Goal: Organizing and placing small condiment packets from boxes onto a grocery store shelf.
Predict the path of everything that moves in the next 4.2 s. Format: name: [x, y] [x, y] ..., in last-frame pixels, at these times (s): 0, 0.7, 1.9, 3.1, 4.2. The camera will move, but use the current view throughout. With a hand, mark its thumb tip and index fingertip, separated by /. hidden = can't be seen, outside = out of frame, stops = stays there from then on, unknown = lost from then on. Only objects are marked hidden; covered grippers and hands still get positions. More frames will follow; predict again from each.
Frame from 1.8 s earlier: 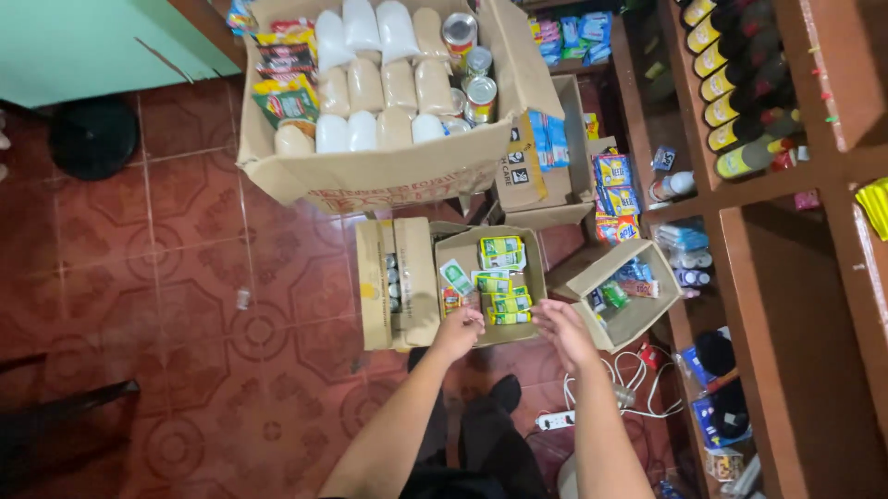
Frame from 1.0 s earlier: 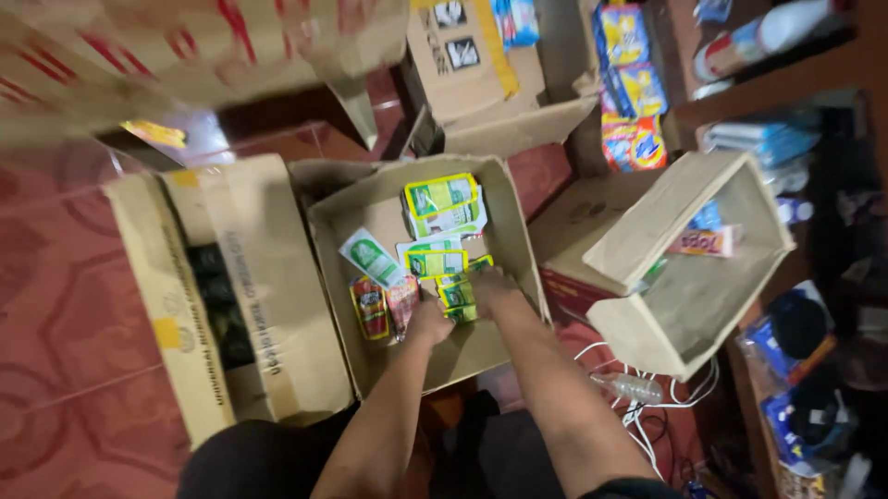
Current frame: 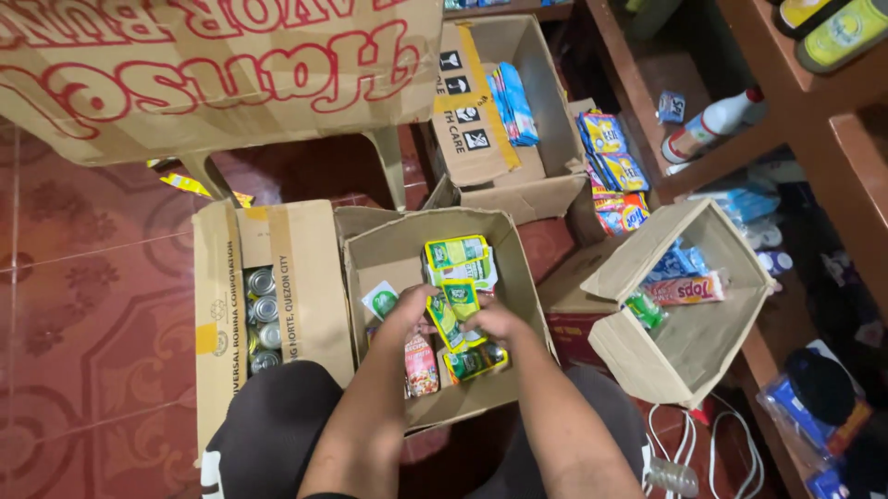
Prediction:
white and green GoodNom Fresh Gata pouch: [468, 272] [468, 272] [455, 255] [414, 280] [431, 248]
green sachet with yellow border: [457, 252] [457, 252] [457, 252] [442, 231] [368, 269]
left hand: [435, 290]/[442, 294] [405, 333]/[380, 321] [426, 291]/[411, 271] [399, 305]/[394, 310] [438, 274]/[439, 271]
right hand: [463, 331]/[450, 306] [462, 357]/[455, 331] [464, 281]/[484, 265] [458, 244]/[478, 227] [453, 238]/[439, 241]

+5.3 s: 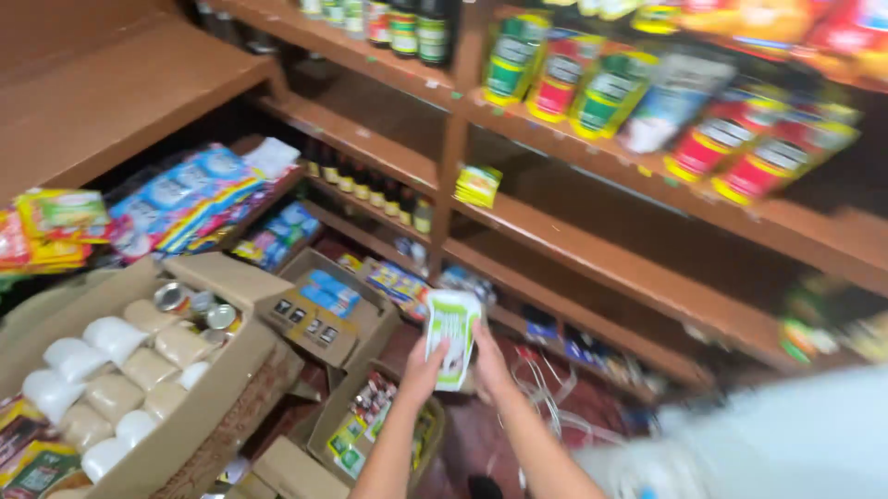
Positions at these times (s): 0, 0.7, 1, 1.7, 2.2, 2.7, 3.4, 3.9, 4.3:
white and green GoodNom Fresh Gata pouch: [451, 337] [818, 273] outside outside outside outside outside hidden hidden
left hand: [445, 341]/[446, 332] [822, 292]/[798, 278] outside/[877, 209] [863, 252]/[859, 192] [857, 253]/[877, 199] [858, 255]/[880, 204] [650, 297]/[645, 267] [477, 362]/[464, 339] [374, 446]/[362, 423]
right hand: [479, 319]/[454, 314] [791, 325]/[812, 299] outside [869, 215]/outside [873, 216]/outside [860, 230]/outside [703, 289]/[715, 273] [531, 325]/[524, 314] [459, 363]/[453, 356]

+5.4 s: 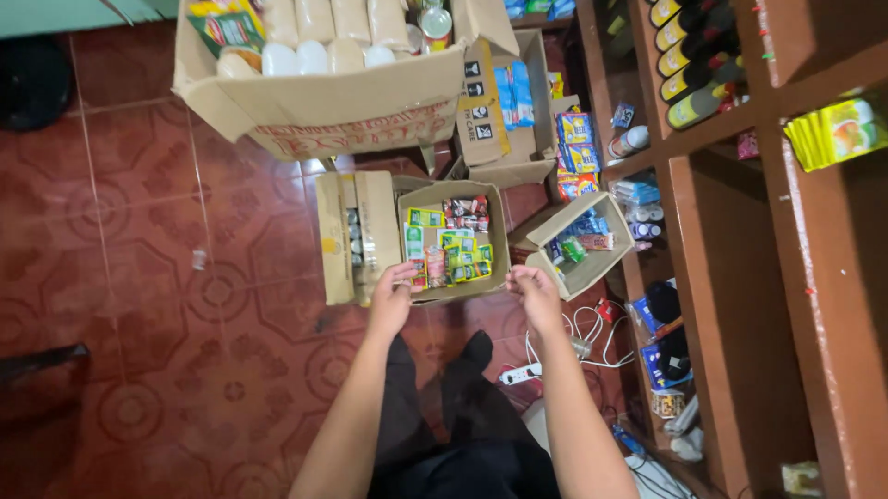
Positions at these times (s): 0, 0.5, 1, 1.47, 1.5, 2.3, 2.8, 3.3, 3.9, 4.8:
small green Datu Puti vinegar sachet: hidden hidden hidden [470, 283] [468, 282] [462, 267] [468, 254] [466, 250] [464, 252] [456, 278]
left hand: [407, 284]/[412, 265] [444, 289]/[449, 279] [465, 266]/[460, 272] [457, 260]/[453, 258] [456, 261]/[453, 259] [470, 249]/[465, 248] [468, 235]/[464, 237] [467, 231]/[465, 236] [466, 233]/[463, 235] [462, 255]/[458, 255]
right hand: [520, 274]/[516, 268] [490, 280]/[487, 278] [460, 289]/[474, 281] [465, 286]/[466, 284] [464, 284]/[466, 283] [462, 265]/[462, 264] [461, 269]/[461, 261] [457, 270]/[456, 261] [456, 270]/[455, 267] [482, 270]/[488, 264]

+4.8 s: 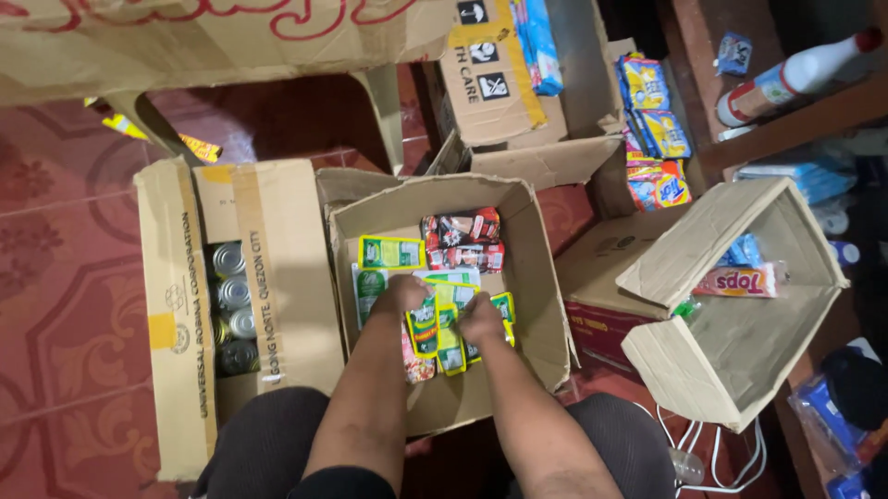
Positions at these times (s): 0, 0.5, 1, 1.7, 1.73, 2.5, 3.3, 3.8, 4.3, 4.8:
small green Datu Puti vinegar sachet: [422, 327] [437, 325] [431, 330] [456, 309] [459, 304] hidden hidden hidden hidden hidden
left hand: [429, 291]/[422, 290] [430, 295]/[432, 296] [430, 291]/[427, 294] [460, 281]/[459, 280] [465, 280]/[463, 280] unknown
right hand: [462, 318]/[472, 308] [442, 319]/[446, 306] [428, 333]/[439, 304] [474, 291]/[477, 282] [479, 290]/[482, 282] unknown

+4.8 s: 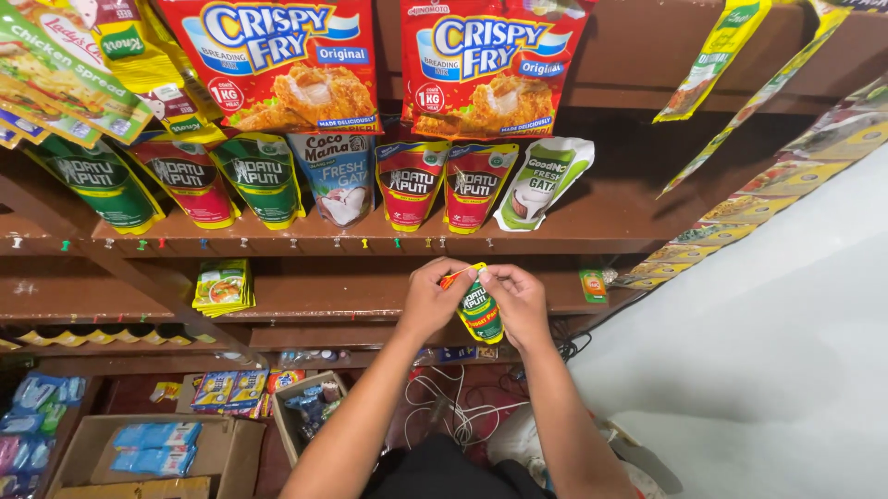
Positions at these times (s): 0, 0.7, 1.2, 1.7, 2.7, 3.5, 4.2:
small green Datu Puti vinegar sachet: [479, 308] [469, 298] [481, 304] [491, 309] [475, 285] [491, 281] [523, 278]
left hand: [473, 272]/[472, 270] [469, 270]/[468, 269] [479, 275]/[480, 271] [492, 287]/[495, 278] [471, 263]/[474, 253] [488, 257]/[492, 248] [520, 256]/[523, 248]
right hand: [486, 277]/[483, 270] [492, 243]/[488, 251] [498, 275]/[496, 284] [506, 277]/[502, 286] [487, 258]/[482, 265] [504, 254]/[500, 260] [536, 252]/[531, 259]

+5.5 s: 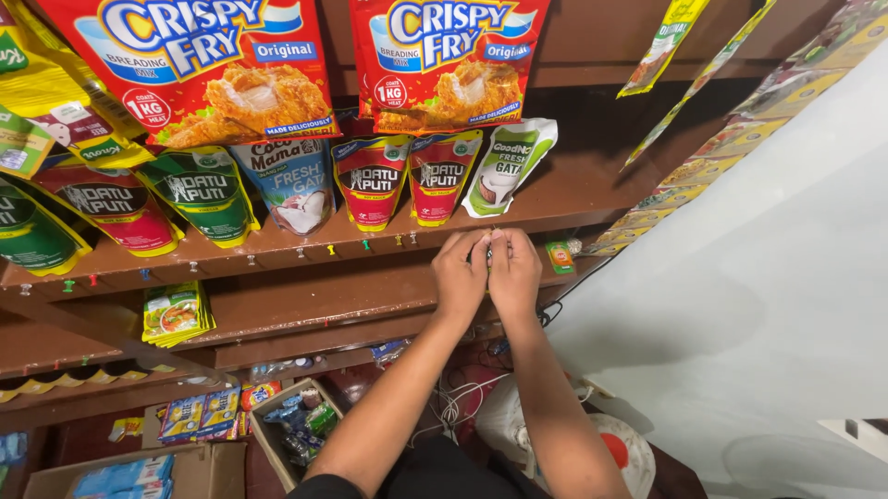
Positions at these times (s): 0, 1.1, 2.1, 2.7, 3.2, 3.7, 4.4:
small green Datu Puti vinegar sachet: [490, 256] [469, 251] [486, 256] [488, 263] stops
left hand: [482, 238]/[484, 230] [482, 232]/[481, 227] [477, 245]/[468, 241] [474, 242]/[469, 244] [478, 242]/[473, 244] [476, 276]/[450, 257] [454, 358]/[438, 344]
right hand: [497, 232]/[496, 240] [496, 226]/[498, 234] [501, 230]/[507, 223] [503, 238]/[513, 218] [505, 236]/[516, 221] [513, 240]/[517, 226] [478, 337]/[483, 302]

